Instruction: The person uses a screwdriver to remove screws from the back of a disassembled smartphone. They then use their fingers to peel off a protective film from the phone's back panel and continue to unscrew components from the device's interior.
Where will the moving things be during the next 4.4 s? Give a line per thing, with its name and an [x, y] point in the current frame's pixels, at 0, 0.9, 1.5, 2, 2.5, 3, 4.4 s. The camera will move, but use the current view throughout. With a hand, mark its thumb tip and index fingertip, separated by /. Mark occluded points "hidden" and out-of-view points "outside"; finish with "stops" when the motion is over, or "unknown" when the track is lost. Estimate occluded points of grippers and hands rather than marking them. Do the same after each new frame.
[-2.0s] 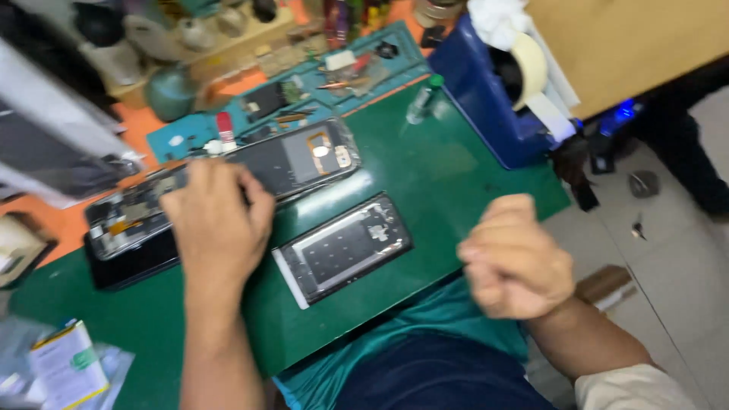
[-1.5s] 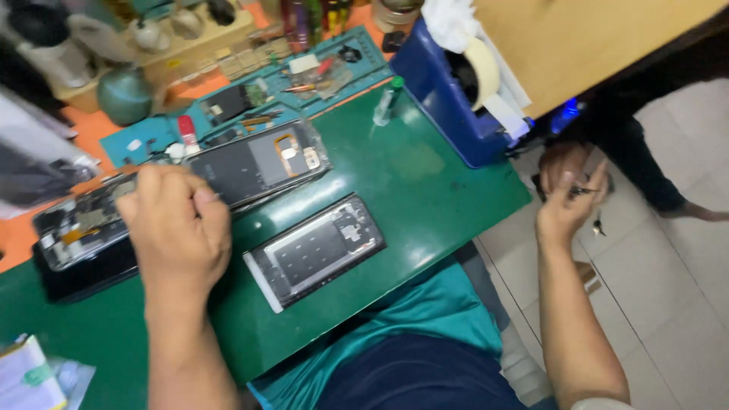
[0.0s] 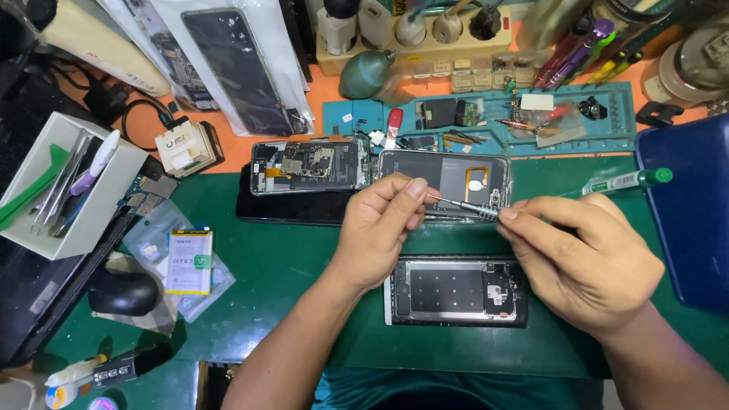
precision screwdriver: [484, 211] [550, 291] [496, 302] [488, 301] hidden hidden [512, 300]
opened phone with empty battery bay: [456, 290] [456, 290] [476, 290] [478, 289] stops
left hand: [420, 186]/[437, 196] [470, 328]/[481, 239] [460, 321]/[457, 273] [461, 319]/[457, 277] [459, 315]/[456, 277] [461, 316]/[458, 275] [464, 322]/[460, 272]
right hand: [505, 226]/[507, 219] [567, 310]/[558, 288] [524, 322]/[498, 303] [522, 323]/[492, 304] [580, 329]/[528, 305] [561, 319]/[542, 313] [559, 323]/[554, 329]

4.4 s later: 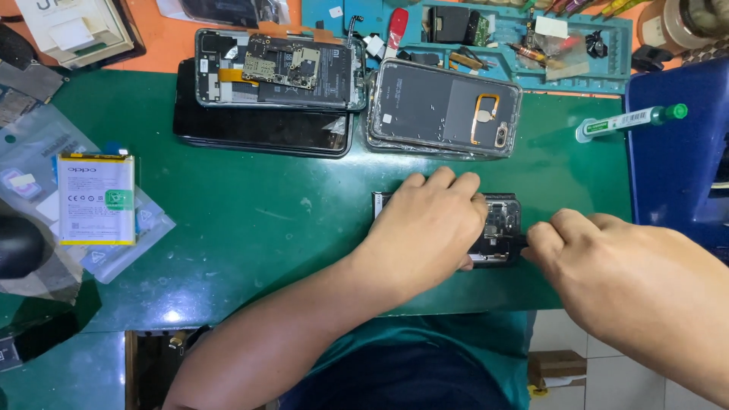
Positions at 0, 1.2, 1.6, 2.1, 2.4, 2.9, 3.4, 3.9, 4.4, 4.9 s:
precision screwdriver: [521, 239] [565, 117] [569, 118] [554, 143] [554, 143] [562, 143] [550, 154] [500, 233] hidden hidden
opened phone with empty battery bay: [481, 230] [446, 232] stops
left hand: [465, 265]/[467, 211] [467, 120]/[459, 119] [468, 111]/[453, 114] [480, 98]/[476, 102] [477, 107]/[483, 116] [495, 111]/[485, 125] [512, 147]/[515, 137] [397, 186]/[388, 177] [372, 196]/[396, 207] [377, 196]/[401, 205]
right hand: [572, 260]/[567, 266] [568, 125]/[579, 115] [570, 123]/[581, 113] [563, 154]/[572, 140] [565, 158]/[574, 145] [570, 156]/[576, 155] [566, 165]/[569, 153] [524, 252]/[522, 226] [440, 280]/[432, 259] [423, 267]/[408, 247]

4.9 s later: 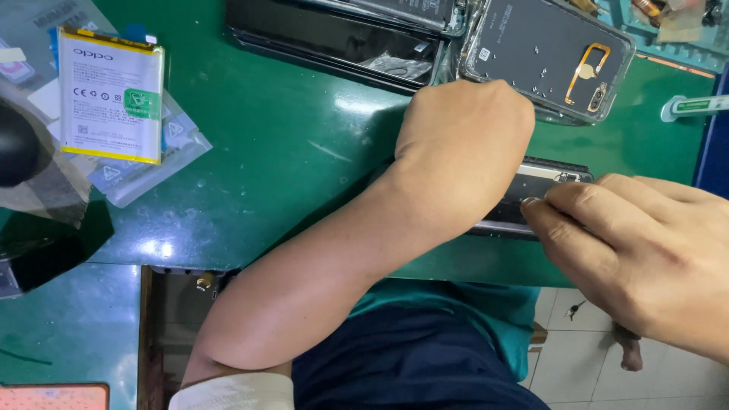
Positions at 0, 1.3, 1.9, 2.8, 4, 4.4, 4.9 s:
opened phone with empty battery bay: [515, 198] [503, 203] [502, 202] [498, 199] [535, 190] [525, 191] [525, 191]
left hand: [464, 147]/[493, 161] [466, 134]/[492, 155] [464, 136]/[492, 158] [462, 162]/[484, 157] [551, 192]/[547, 147] [603, 46]/[591, 42] [578, 45]/[568, 45]
right hand: [555, 234]/[534, 208] [579, 214]/[564, 214] [566, 206]/[560, 219] [576, 215]/[549, 207] outside outside outside

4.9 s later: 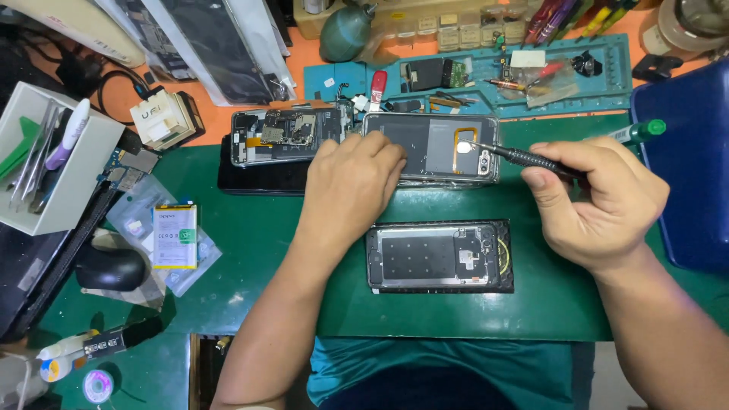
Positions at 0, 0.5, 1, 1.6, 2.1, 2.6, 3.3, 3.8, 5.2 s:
precision screwdriver: [531, 159] [516, 178] [479, 185] [490, 185] [511, 212] [501, 283] [493, 272] hidden [506, 228]
opened phone with empty battery bay: [433, 256] [433, 256] [433, 256] [433, 256] [433, 256] [460, 258] [461, 257] [431, 259] [431, 259]
left hand: [401, 159]/[397, 160] [397, 158]/[391, 158] [406, 164]/[389, 149] [414, 172]/[393, 160] [446, 210]/[438, 185] [463, 274]/[481, 204] [460, 273]/[476, 199] [376, 158]/[379, 147] [426, 192]/[438, 196]
right hand: [532, 165]/[543, 151] [516, 183]/[530, 172] [490, 196]/[496, 187] [502, 195]/[493, 197] [521, 216]/[523, 201] [529, 302]/[521, 283] [539, 294]/[505, 275] [540, 290]/[481, 251] [534, 252]/[521, 224]

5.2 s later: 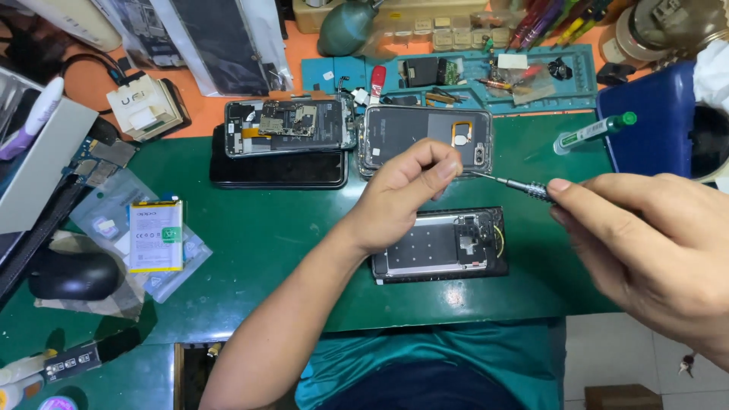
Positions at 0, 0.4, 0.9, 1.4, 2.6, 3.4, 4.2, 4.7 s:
precision screwdriver: [538, 191] [518, 188] [518, 192] [525, 188] hidden hidden [422, 161] [440, 162]
left hand: [450, 167]/[458, 173] [447, 165]/[455, 174] [448, 165]/[456, 174] [457, 170]/[463, 173] [430, 179]/[428, 168] [393, 148]/[390, 148] [374, 147]/[384, 146] [407, 170]/[404, 155]
right hand: [564, 212]/[555, 185] [540, 209]/[535, 181] [538, 211]/[535, 187] [540, 204]/[538, 177] [543, 222]/[492, 197] [550, 213]/[524, 208] [438, 168]/[437, 153] [457, 171]/[458, 155]

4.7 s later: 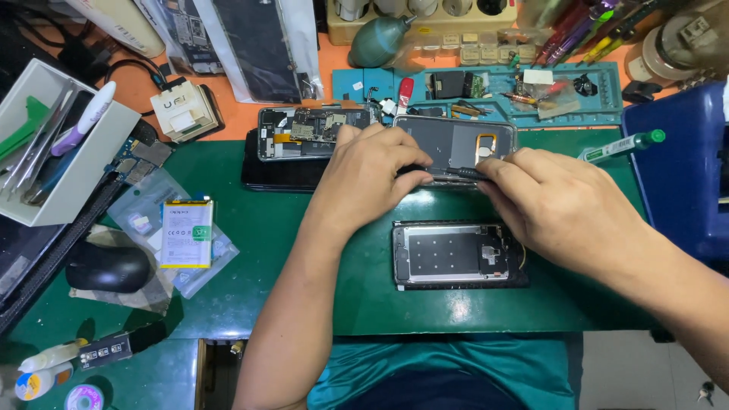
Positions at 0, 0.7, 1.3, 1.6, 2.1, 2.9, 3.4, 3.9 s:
precision screwdriver: [467, 173] [463, 212] [512, 180] [529, 186] [535, 184] [552, 179] [551, 173] [544, 171]
left hand: [432, 180]/[429, 165] [399, 200]/[398, 195] [410, 192]/[405, 209] [398, 204]/[403, 215] [410, 200]/[401, 210] [454, 193]/[442, 194] [470, 142]/[457, 122] [473, 142]/[471, 120]
right hand: [484, 183]/[486, 167] [478, 223]/[478, 207] [521, 184]/[524, 172] [537, 192]/[542, 176] [541, 184]/[550, 172] [562, 181]/[566, 169] [563, 184]/[578, 170] [558, 179]/[567, 171]

